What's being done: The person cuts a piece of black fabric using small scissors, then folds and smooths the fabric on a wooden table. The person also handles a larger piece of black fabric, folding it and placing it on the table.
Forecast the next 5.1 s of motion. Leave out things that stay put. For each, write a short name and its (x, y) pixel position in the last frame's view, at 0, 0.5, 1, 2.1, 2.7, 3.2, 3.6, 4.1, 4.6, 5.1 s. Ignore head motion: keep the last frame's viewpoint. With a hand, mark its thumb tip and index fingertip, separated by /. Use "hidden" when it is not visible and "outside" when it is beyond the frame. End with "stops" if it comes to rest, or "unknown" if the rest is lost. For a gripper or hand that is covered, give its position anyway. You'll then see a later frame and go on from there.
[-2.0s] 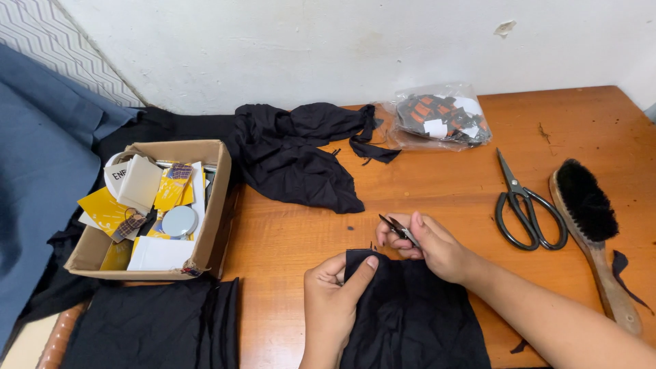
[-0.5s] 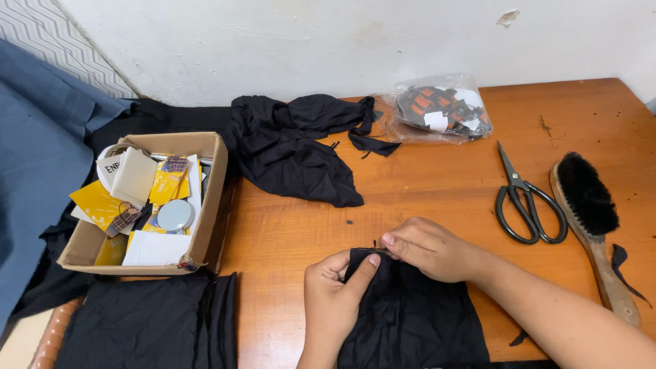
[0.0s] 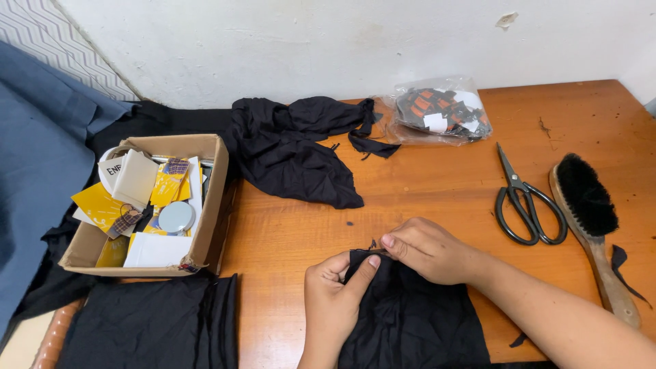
small thread snips: (378, 250) (378, 250) (378, 251) (377, 256) (384, 242) (384, 235) (464, 184) (490, 246) (415, 271) (452, 288)
small black fabric piece: (412, 312) (414, 312) (414, 312) (417, 315) (415, 314) (365, 314) (356, 309) (365, 299) (376, 304) (399, 329)
left hand: (378, 259)/(382, 250) (378, 259)/(383, 254) (382, 260)/(384, 272) (390, 267)/(383, 287) (388, 265)/(391, 275) (285, 256)/(287, 249) (260, 237)/(256, 225) (303, 324)/(307, 318) (374, 343)/(355, 278) outside/(379, 302)
right hand: (383, 239)/(409, 258) (382, 240)/(409, 257) (382, 241)/(408, 259) (382, 244)/(404, 265) (390, 226)/(404, 259) (379, 282)/(400, 244) (417, 216)/(467, 212) (456, 259)/(491, 265) (410, 268)/(391, 231) (441, 299)/(440, 259)

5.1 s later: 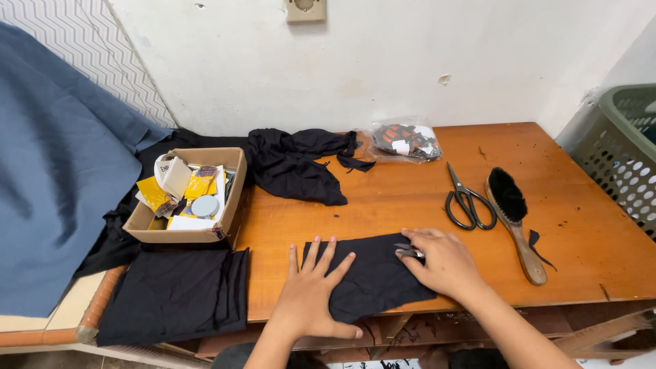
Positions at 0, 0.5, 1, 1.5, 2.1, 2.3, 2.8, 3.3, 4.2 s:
small thread snips: (410, 251) (410, 217) (445, 253) (454, 307) (392, 287) (407, 291) (475, 325) (450, 245) (426, 290)
small black fabric piece: (371, 275) (372, 271) (354, 240) (361, 279) (362, 263) (362, 266) (378, 304) (375, 306) (368, 348)
left hand: (361, 333)/(355, 252) (330, 252)/(324, 241) (313, 271)/(314, 257) (312, 319)/(317, 314) (371, 295)/(362, 251) (367, 301)/(352, 254) (333, 316)/(350, 298) (332, 323)/(349, 329) (346, 342)/(350, 347)
right hand: (402, 257)/(402, 233) (407, 237)/(411, 229) (419, 260)/(442, 262) (424, 303)/(445, 311) (389, 286)/(393, 287) (398, 292)/(407, 292) (440, 315)/(470, 327) (418, 262)/(455, 263) (387, 304)/(421, 312)

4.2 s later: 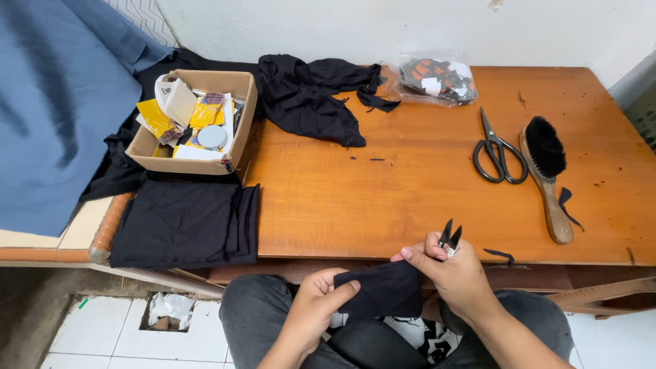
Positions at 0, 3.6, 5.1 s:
small thread snips: (449, 239) (495, 237) (458, 190)
large black fabric piece: (304, 106) (389, 241) (360, 150)
left hand: (358, 282)/(362, 288) (322, 212)/(319, 226) (318, 210)/(322, 207)
right hand: (405, 250)/(441, 261) (446, 242)/(470, 261) (458, 192)/(452, 186)

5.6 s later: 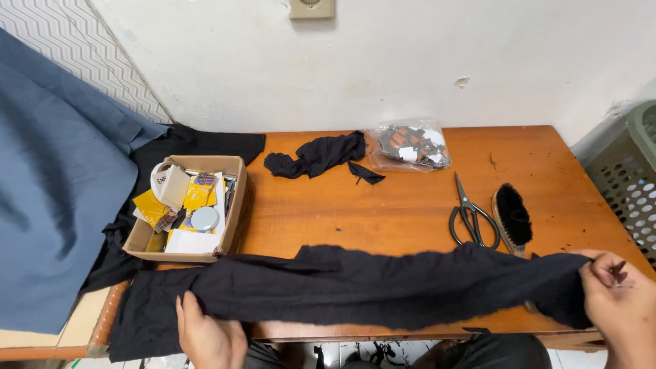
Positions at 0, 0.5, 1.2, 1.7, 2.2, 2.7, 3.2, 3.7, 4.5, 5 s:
small thread snips: (617, 274) (557, 314) (485, 362) outside outside (526, 179) (599, 292) (636, 237) (571, 264) (623, 230)
large black fabric piece: (390, 287) (418, 217) (330, 250) (361, 268) (347, 299) (405, 248) (400, 257) (412, 265) (402, 268) (415, 263)
left hand: (183, 297)/(183, 289) (226, 104)/(227, 96) (351, 219)/(339, 192) (403, 270)/(401, 233) (363, 247)/(350, 220) (328, 213)/(293, 192) (354, 269)/(342, 228) (320, 265)/(303, 226) (322, 265)/(303, 227) (327, 263)/(306, 225)
right hand: (592, 277)/(606, 289) outside/(645, 311) (455, 340)/(485, 364) outside outside (510, 182)/(531, 185) (564, 282)/(597, 303) (595, 231)/(627, 255) (549, 278)/(574, 278) (590, 227)/(629, 250)

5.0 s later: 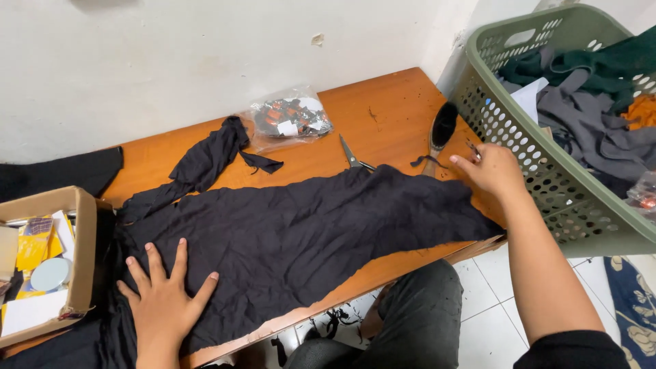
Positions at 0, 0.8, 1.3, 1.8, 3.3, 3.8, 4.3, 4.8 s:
small thread snips: (475, 153) (424, 221) (478, 207) (490, 196) (391, 208) (404, 208) (411, 246) (429, 246)
large black fabric piece: (308, 241) (316, 240) (328, 233) (329, 238) (320, 234) (319, 245) stops
left hand: (216, 274)/(182, 240) (287, 263)/(270, 224) (224, 269)/(182, 243) (211, 283)/(184, 264) (225, 269)/(196, 238) (219, 286)/(182, 250) (236, 357)/(227, 297) outside/(202, 341)
right hand: (452, 157)/(482, 169) (412, 220)/(432, 230) (465, 203)/(480, 220) (482, 189)/(491, 189) (382, 206)/(400, 212) (390, 200)/(411, 207) (395, 243)/(414, 243) (412, 240)/(435, 253)

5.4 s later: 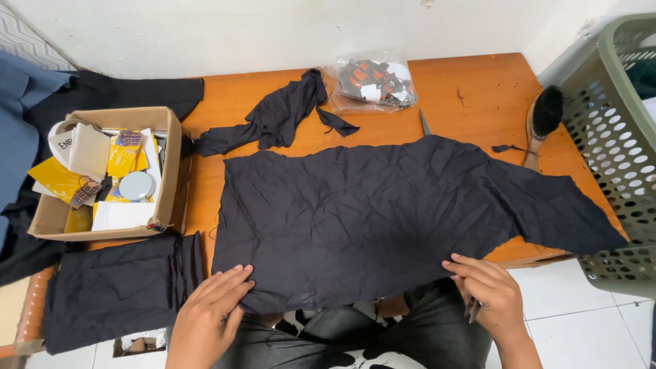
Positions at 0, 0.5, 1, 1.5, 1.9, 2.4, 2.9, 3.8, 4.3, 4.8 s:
small thread snips: (474, 309) (506, 204) (439, 163) (457, 243) (485, 271) (470, 280) (410, 207) (432, 212) (407, 202) (440, 280)
large black fabric piece: (390, 220) (393, 193) (389, 179) (398, 200) (395, 226) (393, 233) (384, 233) (380, 242) (381, 238) (384, 237)
left hand: (237, 301)/(252, 282) (215, 212)/(221, 211) (244, 165)/(220, 150) (294, 291)/(284, 238) (278, 318)/(280, 277) (269, 315)/(247, 306) (250, 218)/(244, 208) (234, 247)/(225, 247) (213, 251)/(210, 254) (233, 315)/(269, 279)
right hand: (455, 273)/(474, 302) (474, 187)/(508, 209) (431, 151)/(444, 162) (437, 239)/(463, 246) (460, 266)/(483, 274) (439, 271)/(465, 280) (401, 215)/(412, 215) (406, 215)/(435, 216) (393, 205)/(397, 201) (414, 289)/(442, 274)

